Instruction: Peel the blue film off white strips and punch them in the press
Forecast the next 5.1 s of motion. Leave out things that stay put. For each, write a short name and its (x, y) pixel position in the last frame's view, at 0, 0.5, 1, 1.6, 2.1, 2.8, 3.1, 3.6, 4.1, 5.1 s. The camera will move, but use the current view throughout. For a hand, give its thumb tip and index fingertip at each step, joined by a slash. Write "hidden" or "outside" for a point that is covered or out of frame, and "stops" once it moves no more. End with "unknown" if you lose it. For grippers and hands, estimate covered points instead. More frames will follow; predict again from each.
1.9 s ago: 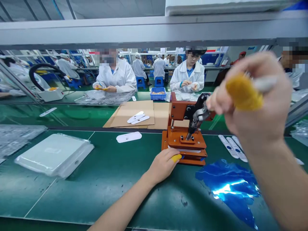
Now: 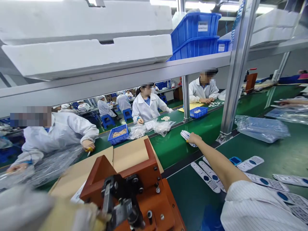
bunch of printed white strips: (188, 137) (193, 179) (191, 187) (199, 221) stops
right hand: (187, 138)/(190, 137) (196, 186)/(201, 174) (203, 199)/(204, 196) outside outside outside unknown

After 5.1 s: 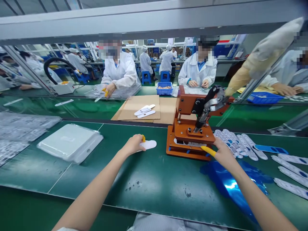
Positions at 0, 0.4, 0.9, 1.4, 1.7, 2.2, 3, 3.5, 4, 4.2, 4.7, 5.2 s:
cloth-wrapped press lever: (260, 58) (260, 58) (260, 58) (260, 58) (260, 58) (260, 58) (233, 54) (256, 51) stops
plain white strip with round hole: (144, 146) (151, 148) (196, 157) (192, 142) (191, 143) (190, 140) (195, 144) (149, 112) stops
printed white strip with black display: hidden hidden hidden hidden hidden hidden hidden (223, 140) (223, 138) (240, 155) (200, 167) (190, 175)
blue film piece: hidden hidden hidden hidden hidden hidden hidden hidden hidden (240, 155) (200, 167) (190, 175)
left hand: (145, 149)/(144, 143) (152, 146)/(151, 150) (174, 142)/(173, 150) (173, 144)/(174, 135) (173, 144)/(177, 139) (156, 137)/(158, 134) (190, 148)/(188, 142) (148, 115)/(145, 115) (169, 146)/(174, 143) (176, 162)/(183, 158) (205, 170)/(200, 192) (195, 165)/(194, 181)
right hand: (202, 145)/(202, 140) (215, 159)/(213, 148) (209, 163)/(208, 154) (202, 146)/(202, 138) (203, 146)/(203, 140) (255, 97)/(252, 82) (223, 19)/(219, 23) (232, 148)/(232, 144) (236, 152)/(231, 150) (254, 155)/(249, 149) (203, 158)/(194, 158) (199, 157)/(202, 159)

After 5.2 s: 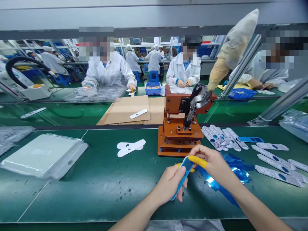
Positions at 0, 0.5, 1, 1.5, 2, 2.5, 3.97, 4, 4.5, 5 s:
cloth-wrapped press lever: (232, 50) (232, 50) (232, 50) (232, 50) (232, 50) (232, 50) (232, 50) (232, 50) (232, 50) (206, 126)
printed white strip with black display: (181, 178) (174, 175) (156, 155) (173, 172) (191, 148) (182, 143) hidden hidden hidden hidden
blue film piece: (181, 178) (173, 180) (189, 174) hidden hidden hidden hidden hidden hidden hidden
plain white strip with round hole: (131, 148) (131, 148) (131, 148) (131, 148) (133, 148) (135, 147) (181, 142) stops
left hand: (186, 166)/(187, 183) (172, 155)/(181, 169) (144, 149)/(151, 146) (170, 174)/(163, 155) (135, 156)/(135, 149) (130, 153)/(126, 153) (164, 145)/(165, 137) (164, 145)/(166, 137) (157, 145)/(159, 138) (149, 145)/(152, 145)
right hand: (189, 158)/(192, 159) (189, 169)/(186, 172) (219, 188)/(218, 191) (219, 177)/(216, 166) (204, 155)/(202, 149) (193, 144)/(192, 139) (192, 145)/(191, 137) (192, 145)/(191, 137) (205, 138)/(201, 137) (188, 124)/(196, 124)

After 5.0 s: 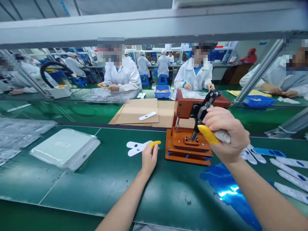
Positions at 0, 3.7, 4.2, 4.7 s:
cloth-wrapped press lever: (220, 130) (243, 78) stops
printed white strip with black display: hidden (184, 192) (155, 159) (188, 178)
left hand: (158, 146)/(161, 146) (180, 173)/(190, 193) (142, 151)/(148, 150) (189, 183)/(180, 165)
right hand: (202, 127)/(209, 128) (197, 185)/(192, 179) unknown

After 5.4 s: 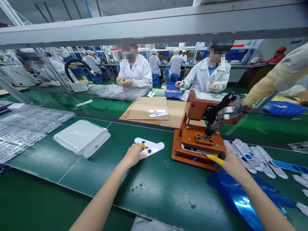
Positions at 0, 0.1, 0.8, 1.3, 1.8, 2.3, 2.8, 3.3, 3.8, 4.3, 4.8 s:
cloth-wrapped press lever: (278, 78) (278, 78) (278, 78) (278, 78) (278, 78) (278, 78) (241, 134) (262, 100) (285, 63) stops
plain white strip with round hole: (152, 150) (153, 150) (196, 169) (205, 153) (200, 150) (198, 149) (201, 153) (205, 158) (159, 116) (158, 109) (158, 111)
printed white strip with black display: hidden hidden hidden hidden hidden hidden hidden (237, 154) (235, 148) (233, 148) (230, 190)
left hand: (146, 156)/(144, 154) (150, 156)/(147, 157) (182, 155)/(178, 165) (175, 147)/(177, 142) (179, 148)/(183, 144) (166, 143)/(168, 137) (164, 143)/(167, 142) (194, 160)/(191, 156) (155, 119)/(153, 120) (154, 112)/(154, 110) (218, 193)/(214, 191)
right hand: (208, 154)/(209, 145) (207, 153)/(208, 144) (206, 182)/(206, 169) (219, 162)/(219, 155) (210, 154)/(210, 146) (244, 140)/(236, 137) (214, 134)/(216, 138) unknown

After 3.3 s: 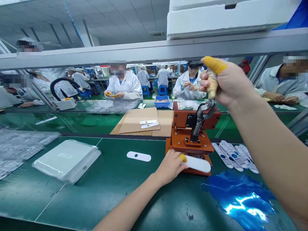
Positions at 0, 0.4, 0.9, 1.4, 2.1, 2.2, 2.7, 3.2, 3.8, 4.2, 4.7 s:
cloth-wrapped press lever: (222, 109) (229, 86) stops
plain white strip with round hole: (195, 164) (150, 128) (149, 120) stops
printed white strip with black display: (222, 155) (221, 150) (221, 150) (214, 191) (187, 192) (187, 196) (172, 173) (180, 179) (197, 171) (190, 157) (189, 157)
blue film piece: hidden hidden hidden (216, 194) (186, 192) (186, 196) (189, 184) (234, 188) hidden hidden hidden
plain white strip with round hole: (139, 156) (139, 156) (139, 156) (139, 156) (139, 156) (139, 156) (139, 156) (139, 156) (140, 157) (148, 167) (150, 174)
left hand: (187, 167)/(183, 164) (147, 131)/(146, 132) (146, 124)/(146, 122) (207, 197)/(204, 196) (193, 180)/(191, 200) (190, 176)/(193, 201) (158, 158)/(165, 159) (178, 181)/(170, 164) (141, 161)/(141, 151) (141, 168)/(141, 165) (142, 165)/(145, 165)

